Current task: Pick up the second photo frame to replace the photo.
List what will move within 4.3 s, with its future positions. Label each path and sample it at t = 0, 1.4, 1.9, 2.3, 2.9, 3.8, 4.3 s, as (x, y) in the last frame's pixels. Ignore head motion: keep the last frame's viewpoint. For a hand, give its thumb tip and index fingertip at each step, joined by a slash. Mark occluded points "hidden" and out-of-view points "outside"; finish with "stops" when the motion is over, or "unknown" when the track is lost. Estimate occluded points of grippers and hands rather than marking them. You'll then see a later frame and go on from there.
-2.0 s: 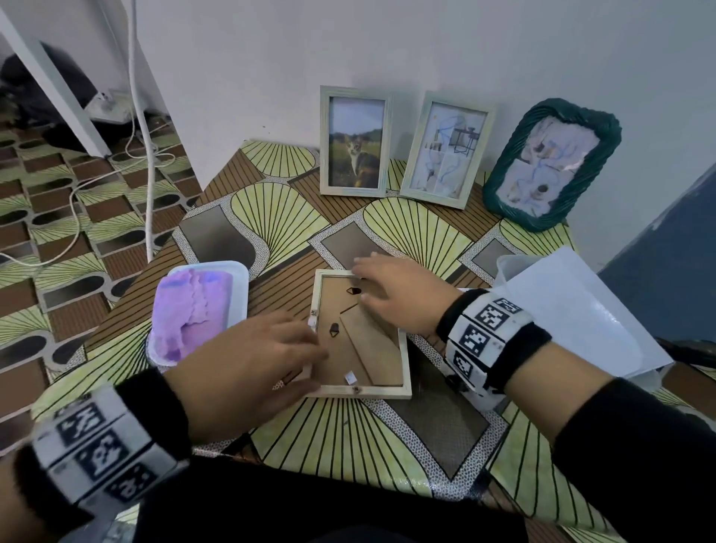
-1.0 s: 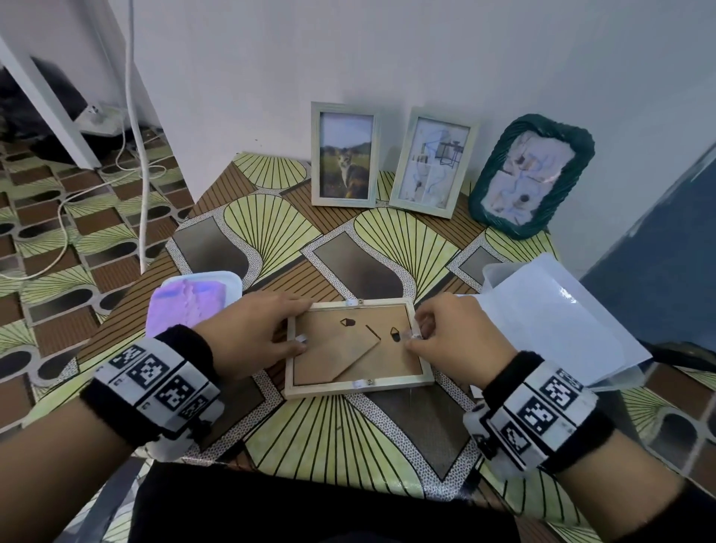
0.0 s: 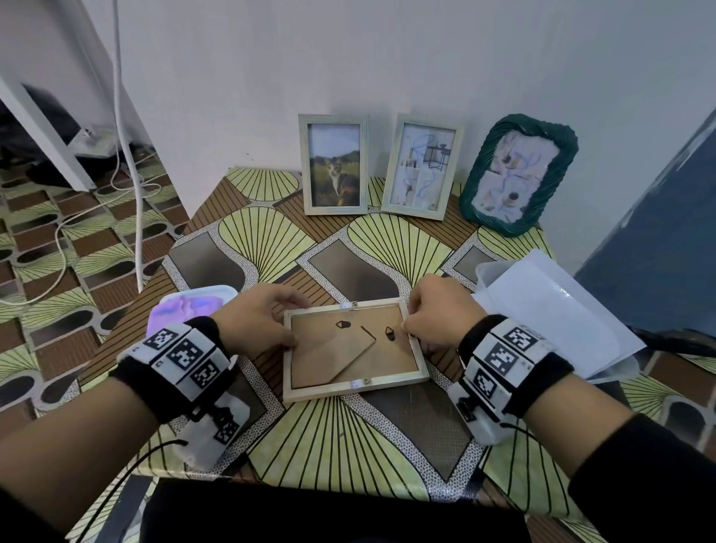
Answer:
light wooden photo frame: (352, 349) (346, 335) (350, 342) (354, 347) (357, 364) (378, 349) (380, 352)
brown frame backing board: (351, 348) (343, 334) (351, 341) (356, 347) (370, 328) (267, 342) (289, 341)
left hand: (293, 339)/(310, 309) (312, 368)/(317, 336) (344, 343)/(377, 313) (358, 351)/(376, 316) (360, 301)/(352, 324) (261, 325)/(297, 298) (290, 365)/(315, 314)
right hand: (405, 332)/(411, 326) (389, 322)/(369, 301) (400, 367)/(384, 328) (400, 362)/(384, 308) (401, 364)/(380, 330) (409, 377)/(396, 326) (403, 393)/(387, 339)

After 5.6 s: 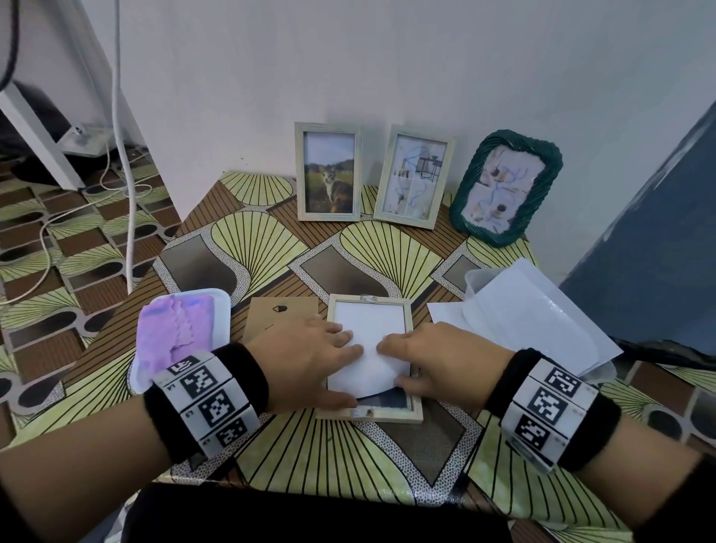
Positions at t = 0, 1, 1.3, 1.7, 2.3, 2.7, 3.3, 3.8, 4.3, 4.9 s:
white-backed photo sheet: (368, 349) (368, 341) (370, 339) (375, 329) (432, 329) (480, 345) (479, 358) (448, 319) stops
cat photo with white back: (543, 321) (543, 321) (543, 321) (543, 321) (543, 321) (543, 321) (543, 321) (530, 329) (535, 326) (571, 229)
left hand: (358, 398)/(361, 346) (342, 359)/(347, 338) (352, 366)/(345, 319) (348, 320)/(355, 307) (400, 328)/(407, 300) (454, 347)/(446, 329) (458, 342)/(452, 327) (500, 329)/(497, 282) (505, 339)/(504, 282) (489, 273)/(476, 213)
right hand: (397, 380)/(391, 359) (390, 369)/(374, 337) (399, 352)/(381, 330) (415, 319)/(399, 308) (508, 351)/(500, 335) (520, 340)/(511, 332) (485, 359)/(484, 343) (576, 309)/(581, 323) (590, 299)/(594, 319) (645, 231)/(633, 238)

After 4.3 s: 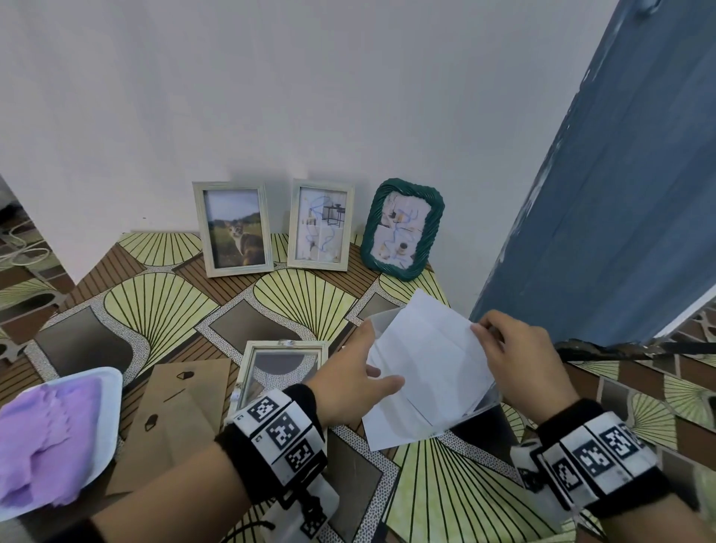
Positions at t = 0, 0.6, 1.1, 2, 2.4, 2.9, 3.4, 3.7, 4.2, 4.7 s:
light wooden photo frame: (280, 383) (280, 383) (272, 409) (281, 409) stops
brown frame backing board: (173, 422) (173, 422) (173, 422) (173, 422) (173, 422) (122, 470) (59, 479) (78, 456) (155, 429) (91, 406)
cat photo with white back: (434, 356) (435, 270) (332, 366) (279, 403) (278, 407) (278, 409) (278, 409) (281, 408) (290, 406) (283, 408)
left hand: (404, 375)/(399, 319) (372, 317)/(358, 261) (255, 393)/(266, 337) (237, 472)/(240, 393) (224, 463)/(230, 384) (194, 518)/(208, 413) (173, 473)/(187, 426) (205, 437)/(216, 416) (248, 486)/(275, 468) (150, 442)/(214, 380)
right hand: (473, 324)/(480, 342) (488, 266)/(481, 273) (354, 365)/(342, 338) (289, 413)/(295, 375) (280, 437)/(288, 391) (275, 440)/(280, 381) (278, 441)/(281, 381) (292, 426)/(306, 380) (305, 436)/(312, 382) (306, 434)/(314, 387)

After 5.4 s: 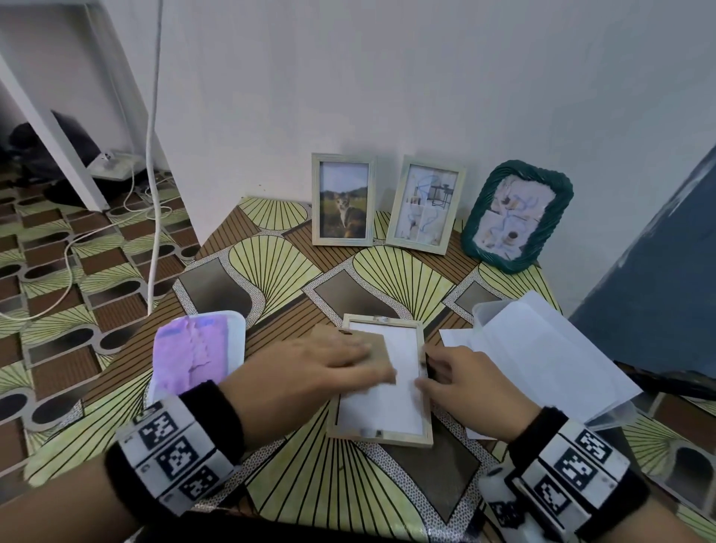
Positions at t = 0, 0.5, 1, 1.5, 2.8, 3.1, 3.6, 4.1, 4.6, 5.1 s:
light wooden photo frame: (381, 378) (385, 377) (383, 380) (368, 392) (361, 403) (360, 403) (359, 403) (343, 386) stops
brown frame backing board: (355, 353) (376, 372) (384, 376) (369, 392) (361, 405) (359, 404) (358, 404) (342, 388) stops
cat photo with white back: (384, 383) (413, 372) hidden hidden hidden hidden hidden hidden hidden hidden
left hand: (336, 373)/(390, 366) (381, 424)/(414, 395) (382, 415)/(410, 386) (327, 400)/(331, 376) (326, 398)/(322, 383) (332, 389)/(322, 371) (301, 477)/(317, 456) (307, 396)/(322, 345) (286, 417)/(282, 374) (295, 414)/(285, 357)
right hand: (417, 376)/(431, 383) (416, 391)/(426, 383) (413, 387)/(429, 389) (400, 396)/(417, 394) (382, 391)/(400, 382) (377, 382)/(396, 377) (382, 361)/(367, 351) (399, 394)/(415, 405) (395, 389)/(427, 398) (392, 393)/(414, 406)

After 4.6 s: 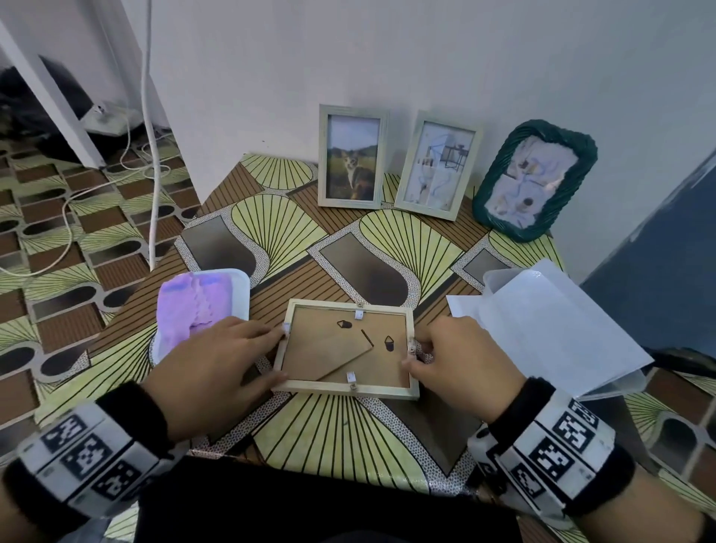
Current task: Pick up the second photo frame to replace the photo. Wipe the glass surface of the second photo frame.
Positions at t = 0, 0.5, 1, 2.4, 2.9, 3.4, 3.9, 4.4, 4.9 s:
light wooden photo frame: (348, 347) (349, 347) (347, 348) (362, 343) (355, 319) (353, 341) stops
brown frame backing board: (348, 347) (348, 347) (347, 348) (363, 340) hidden hidden hidden hidden hidden
cat photo with white back: hidden hidden hidden hidden (354, 319) (353, 340) (351, 344) (350, 343) (362, 355)
purple cleaning cloth: (194, 308) (194, 308) (194, 308) (194, 308) (194, 308) (194, 308) (194, 320) (201, 300) (342, 325)
left hand: (292, 373)/(287, 333) (301, 370)/(291, 316) (303, 366)/(296, 311) (326, 366)/(348, 329) (304, 301)/(330, 280) (311, 352)/(335, 333) (227, 343)/(214, 291) (201, 320)/(216, 295) (353, 346)/(358, 327)
right hand: (401, 351)/(434, 360) (397, 355)/(420, 367) (399, 352)/(405, 358) (402, 294)/(409, 335) (442, 264)/(419, 285) (390, 316)/(372, 315) (372, 354)/(368, 326) (367, 357)/(375, 313) (395, 325)/(394, 297)

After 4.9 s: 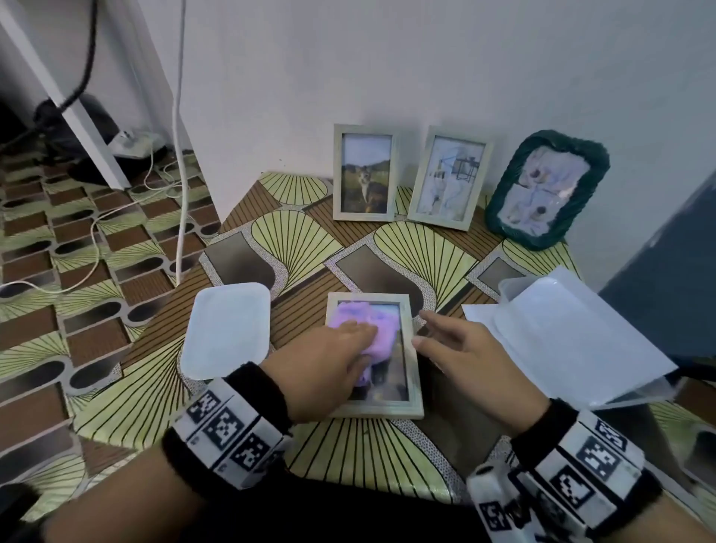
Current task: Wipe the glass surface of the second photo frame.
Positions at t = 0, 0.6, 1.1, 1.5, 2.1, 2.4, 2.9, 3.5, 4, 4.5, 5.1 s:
light wooden photo frame: (373, 354) (370, 356) (373, 354) (379, 352) (382, 351) (380, 352) (393, 360) (398, 362) stops
cat photo with white back: (380, 364) (383, 315) (365, 368) (372, 366) (373, 368) (372, 371) (392, 344) (389, 362) (388, 376) (389, 358) (395, 370)
purple cleaning cloth: (364, 334) (360, 357) (369, 333) (377, 329) (370, 323) (368, 335) (382, 375) (409, 349) (379, 337) (405, 379) (392, 332)
left hand: (371, 355)/(376, 337) (326, 341)/(336, 298) (338, 405)/(341, 304) (356, 407)/(346, 302) (358, 410)/(349, 307) (358, 407)/(346, 305) (369, 417)/(362, 306) (371, 421)/(371, 301) (370, 420)/(370, 302) (365, 423)/(370, 301) (366, 424)/(372, 303)
right hand: (412, 335)/(410, 307) (353, 345)/(359, 342) (387, 359)/(366, 345) (377, 366)/(368, 346) (364, 352)/(346, 312) (381, 370)/(345, 327) (421, 406)/(362, 381) (426, 366)/(396, 353) (387, 365)/(353, 341) (433, 401)/(406, 403) (415, 354)/(383, 338)

